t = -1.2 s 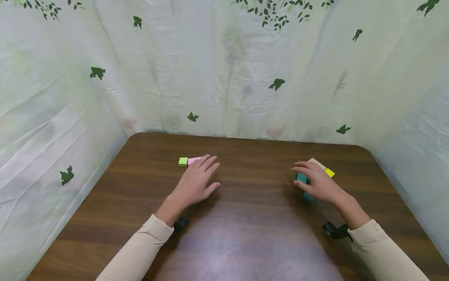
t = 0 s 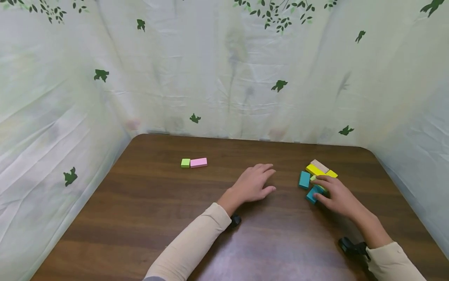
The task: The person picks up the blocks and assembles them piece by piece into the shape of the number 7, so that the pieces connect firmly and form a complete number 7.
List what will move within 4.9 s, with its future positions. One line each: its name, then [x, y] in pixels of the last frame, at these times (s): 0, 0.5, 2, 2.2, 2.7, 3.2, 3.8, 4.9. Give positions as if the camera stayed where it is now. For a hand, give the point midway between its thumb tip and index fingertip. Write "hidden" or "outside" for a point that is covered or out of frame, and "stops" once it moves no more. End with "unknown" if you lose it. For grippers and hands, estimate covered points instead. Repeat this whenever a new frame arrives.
teal rectangular block: [304, 180] [304, 180] [297, 186] [297, 187] [296, 189] [294, 190] [284, 187] [247, 191]
left hand: [269, 179] [287, 184] [291, 188] [291, 190] [292, 190] [291, 192] [280, 187] [245, 193]
right hand: [306, 189] [306, 192] [307, 195] [306, 197] [306, 198] [306, 198] [304, 196] [302, 197]

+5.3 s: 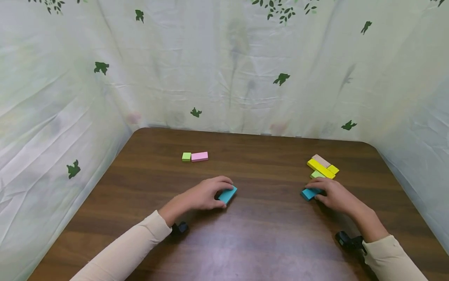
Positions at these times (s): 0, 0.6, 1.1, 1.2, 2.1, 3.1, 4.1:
teal rectangular block: [227, 195] [220, 206] [237, 212] [240, 213] [243, 213] stops
teal rectangular block: [312, 192] [311, 193] [311, 193] [311, 193] [312, 192] [309, 191] [270, 181]
left hand: [225, 197] [217, 208] [234, 214] stops
right hand: [303, 192] [302, 192] [302, 193] [302, 193] [302, 192] [301, 191] [262, 180]

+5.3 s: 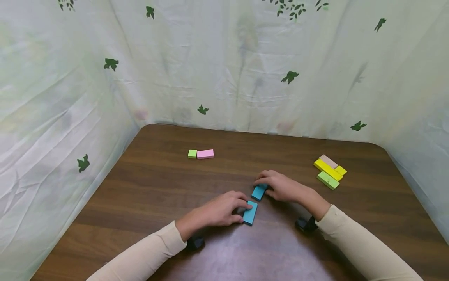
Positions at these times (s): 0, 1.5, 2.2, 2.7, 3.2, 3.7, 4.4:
left hand: [241, 214] [246, 214] [249, 206] stops

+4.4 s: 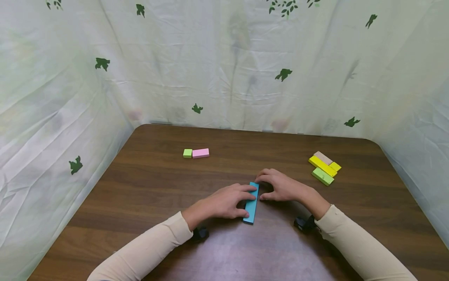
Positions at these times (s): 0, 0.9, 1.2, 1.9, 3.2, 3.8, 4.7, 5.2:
light green rectangular block: [323, 176] [323, 176] [323, 176] hidden [322, 176] [315, 179] stops

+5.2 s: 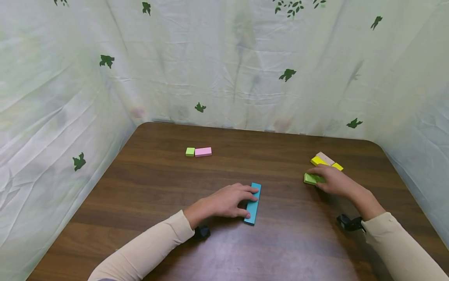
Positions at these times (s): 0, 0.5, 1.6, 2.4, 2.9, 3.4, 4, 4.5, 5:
light green rectangular block: [314, 180] [301, 175] [269, 172] [264, 174] [260, 175] stops
left hand: [247, 208] [247, 208] [247, 207] [247, 207] [247, 208] [247, 207] [247, 207] [249, 202] [250, 198]
right hand: [304, 178] [291, 174] [262, 171] [257, 172] [254, 171] stops

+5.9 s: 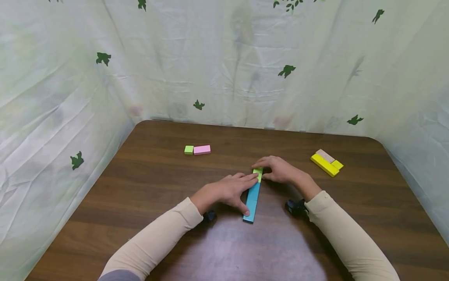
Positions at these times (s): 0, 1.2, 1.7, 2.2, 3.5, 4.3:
long yellow block: [325, 165] [325, 165] [322, 164] [318, 165] [317, 165] [310, 166]
right hand: [250, 171] [292, 170] [319, 165] [315, 167] [312, 169] [304, 167]

